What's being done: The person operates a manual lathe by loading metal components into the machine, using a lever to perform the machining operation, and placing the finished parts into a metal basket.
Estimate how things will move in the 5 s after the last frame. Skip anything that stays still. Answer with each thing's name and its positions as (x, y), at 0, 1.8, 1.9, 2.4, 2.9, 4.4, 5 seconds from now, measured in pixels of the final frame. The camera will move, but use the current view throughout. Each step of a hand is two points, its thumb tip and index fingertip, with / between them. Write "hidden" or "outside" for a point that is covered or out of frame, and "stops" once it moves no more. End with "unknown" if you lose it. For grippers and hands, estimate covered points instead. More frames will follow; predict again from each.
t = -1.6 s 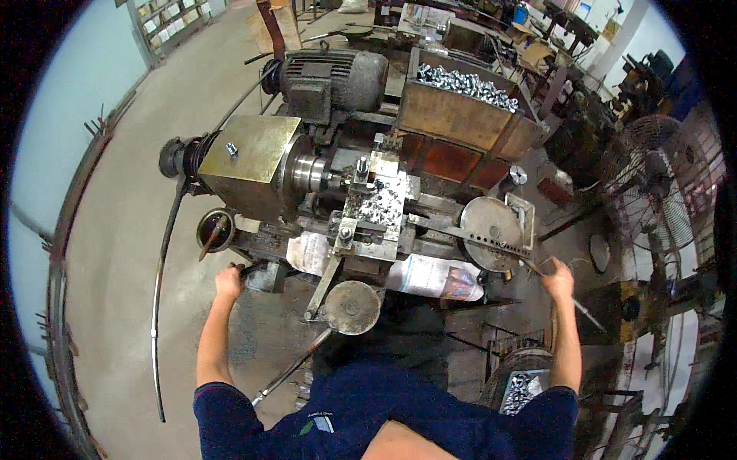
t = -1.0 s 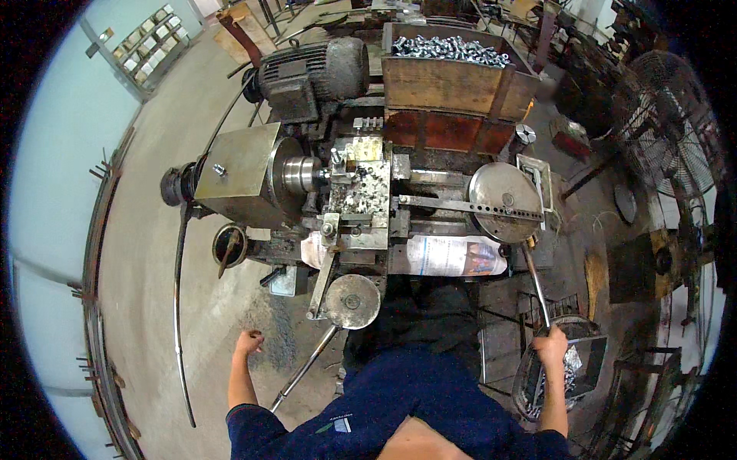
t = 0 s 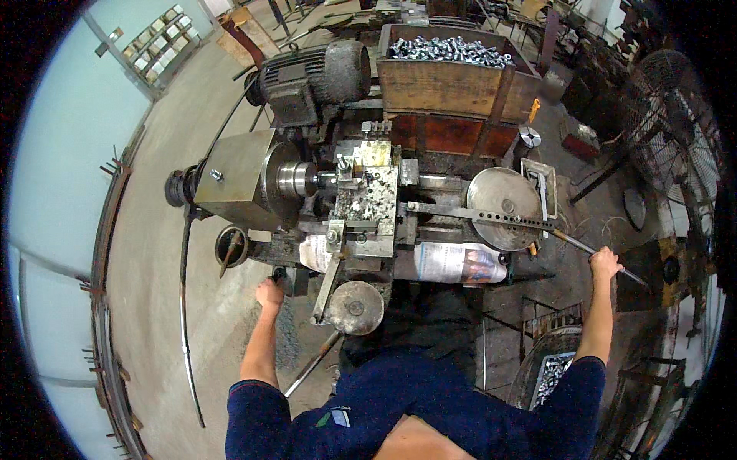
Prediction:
long curved steel clamping lever: (183, 293) (196, 291) (195, 286) hidden hidden (192, 341) (189, 337)
small shiny metal fitting: (327, 179) (410, 70) hidden hidden hidden hidden hidden
small shiny metal fitting: hidden hidden hidden hidden hidden (388, 229) (339, 165)
left hand: (281, 284)/(272, 288) (209, 302)/(208, 302) (206, 302)/(204, 300) (217, 296)/(213, 290) (219, 296)/(211, 287) (373, 234)/(375, 242) (196, 300)/(191, 282)
right hand: (597, 253)/(601, 250) (416, 115)/(410, 88) (433, 120)/(426, 76) (574, 338)/(581, 329) (567, 391)/(569, 393) (391, 278)/(374, 255) (335, 196)/(335, 182)

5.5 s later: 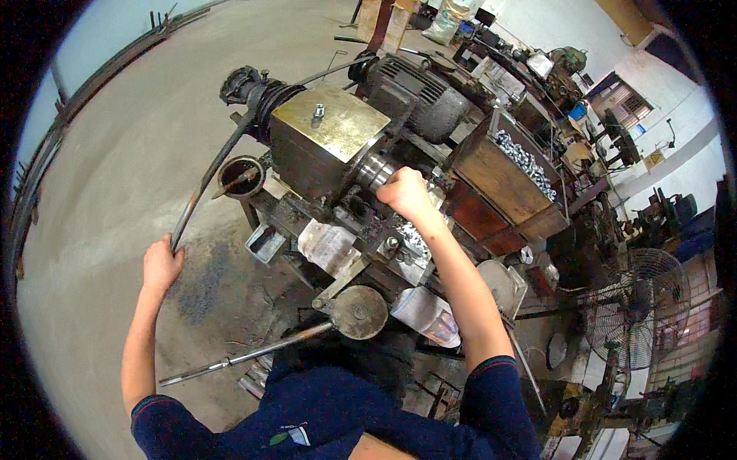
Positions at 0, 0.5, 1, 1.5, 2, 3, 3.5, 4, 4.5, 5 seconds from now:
steel feed lever with round disc base: (526, 368) (526, 368) (531, 373) (499, 382) (462, 385) (523, 363) (525, 374) stops
long curved steel clamping lever: (180, 228) (149, 190) (168, 191) (168, 191) (168, 191) (168, 191) (168, 191) (179, 218) (193, 191) (206, 173)
small shiny metal fitting: (390, 181) (402, 186) (381, 186) (381, 186) (381, 186) (381, 186) (381, 186) (384, 179) (445, 178) hidden
left hand: (174, 248)/(167, 243) (155, 195)/(151, 184) (244, 236)/(246, 231) (216, 260)/(216, 251) (232, 257)/(236, 248) (254, 244)/(244, 236) (226, 220)/(227, 213) (185, 229)/(169, 218) (187, 218)/(185, 213) (192, 204)/(192, 197)
right hand: (388, 191)/(395, 192) (408, 196)/(413, 182) (512, 329)/(516, 319) (497, 392)/(506, 390) (450, 412)/(459, 412) (525, 367)/(532, 365) (487, 327)/(499, 310) (385, 211)/(389, 198) (458, 209)/(462, 199) (480, 314)/(493, 291)

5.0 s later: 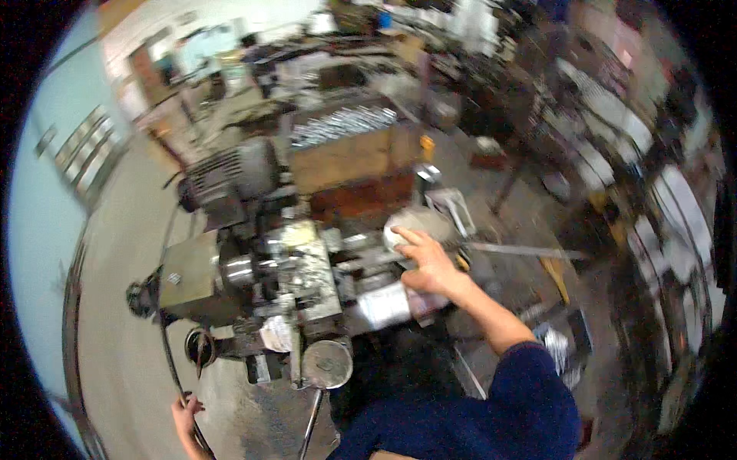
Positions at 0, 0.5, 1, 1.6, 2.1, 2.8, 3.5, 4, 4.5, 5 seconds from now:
long curved steel clamping lever: (175, 377) hidden hidden hidden (179, 408) (179, 408) (179, 408) (190, 426) (191, 422) (163, 417)
small shiny metal fitting: hidden hidden hidden hidden (457, 291) (331, 298) (306, 297) (273, 254) (271, 253) (283, 252)
left hand: (192, 400)/(189, 395) (188, 391)/(187, 391) (186, 396)/(184, 394) (193, 399)/(189, 399) (238, 325)/(241, 319) (313, 305)/(321, 318) (267, 351)/(268, 345) (198, 429)/(194, 422) (204, 429)/(196, 428) (175, 405)/(165, 399)
right hand: (410, 275)/(399, 249) (577, 330)/(580, 330) (557, 346)/(563, 346) (560, 342)/(565, 343) (478, 315)/(469, 295) (354, 332)/(333, 315) (315, 310)/(298, 313) (275, 279)/(272, 268) (262, 277)/(268, 270) (275, 273)/(267, 264)

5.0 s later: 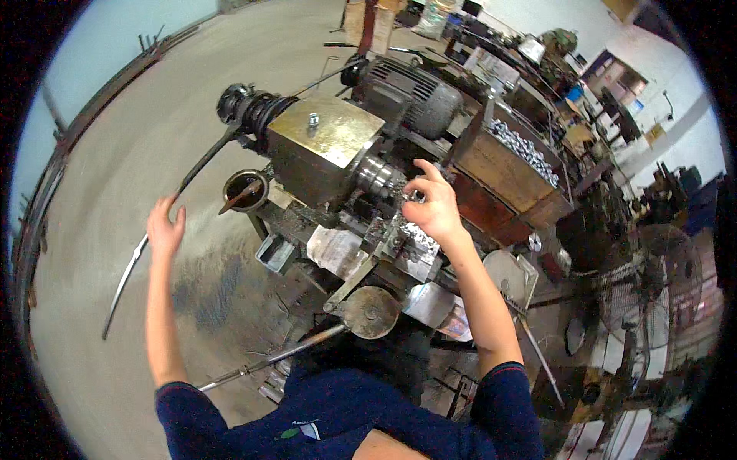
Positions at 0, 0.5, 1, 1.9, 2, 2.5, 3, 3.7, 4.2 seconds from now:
steel feed lever with round disc base: (542, 359) (542, 357) (512, 370) (509, 368) (529, 359) (539, 347) (548, 351) stops
long curved steel clamping lever: (159, 216) (171, 216) (171, 216) (171, 216) (171, 216) (171, 216) (171, 216) (193, 230) (195, 216)
small shiny metal fitting: (411, 192) (381, 189) (381, 189) (381, 189) (381, 189) (381, 189) (381, 189) (379, 182) (453, 173)
left hand: (177, 214)/(172, 200) (250, 250)/(252, 244) (221, 278)/(219, 271) (239, 259)/(237, 250) (245, 252)/(241, 241) (260, 260)/(249, 254) (240, 237)/(239, 227) (194, 260)/(184, 252) (196, 245)/(193, 245)
right hand: (411, 206)/(410, 193) (517, 315)/(522, 302) (509, 382)/(520, 381) (515, 385)/(521, 385) (533, 369)/(538, 369) (541, 351)/(546, 348) (507, 285)/(515, 262) (378, 209)/(379, 198) (450, 205)/(457, 196)

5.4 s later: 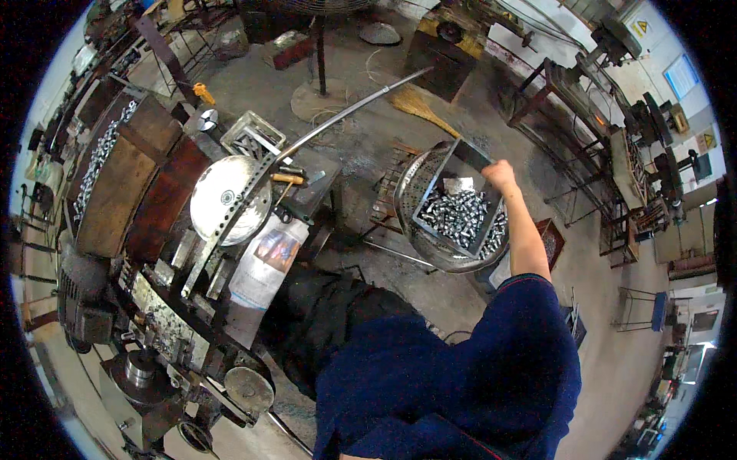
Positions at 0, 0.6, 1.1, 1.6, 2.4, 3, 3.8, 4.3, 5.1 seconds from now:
small shiny metal fitting: hidden hidden hidden (443, 149) (177, 321) (169, 367) (146, 331) (139, 331) (148, 339)
left hand: outside outside outside outside (167, 367)/(151, 357) (162, 390)/(159, 379) outside outside (248, 418)/(240, 415)
right hand: (488, 172)/(492, 172) (474, 186)/(481, 184) (477, 179)/(479, 179) (454, 149)/(442, 152) (192, 331)/(179, 351) (185, 383)/(175, 390) (154, 347)/(149, 337) (143, 355)/(144, 342) (229, 198)/(216, 195)

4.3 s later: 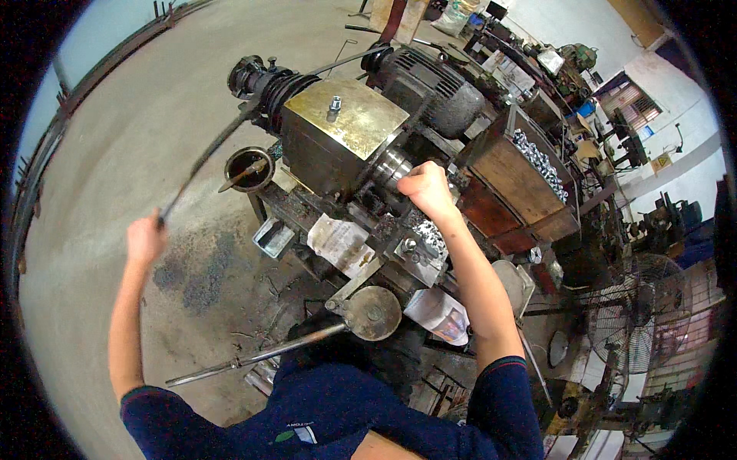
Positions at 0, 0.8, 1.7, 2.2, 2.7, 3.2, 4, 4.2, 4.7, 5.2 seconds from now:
steel feed lever with round disc base: (534, 362) (534, 362) (480, 377) (485, 372) (534, 357) (533, 366) (539, 370) stops
long curved steel clamping lever: (165, 213) (176, 192) (176, 192) (176, 192) (176, 192) (176, 192) (195, 203) (197, 198) (199, 195) (199, 179)
small shiny metal fitting: (411, 176) (401, 184) (401, 184) (401, 184) (401, 184) (401, 184) (398, 176) (408, 176) (517, 141) hidden
left hand: (156, 226)/(151, 221) (249, 239)/(251, 229) (219, 260)/(217, 252) (239, 236)/(235, 227) (266, 235)/(255, 235) (251, 247)/(249, 235) (198, 224)/(183, 214) (201, 211)/(199, 207) (202, 209)/(201, 207) (198, 191)/(197, 195)
right hand: (403, 183)/(409, 185) (514, 302)/(514, 288) (466, 403)/(472, 402) (479, 396)/(484, 400) (532, 355)/(538, 355) (503, 361)/(524, 349) (391, 204)/(394, 193) (409, 206)/(416, 194) (505, 182)/(514, 156) (524, 392)/(527, 390)

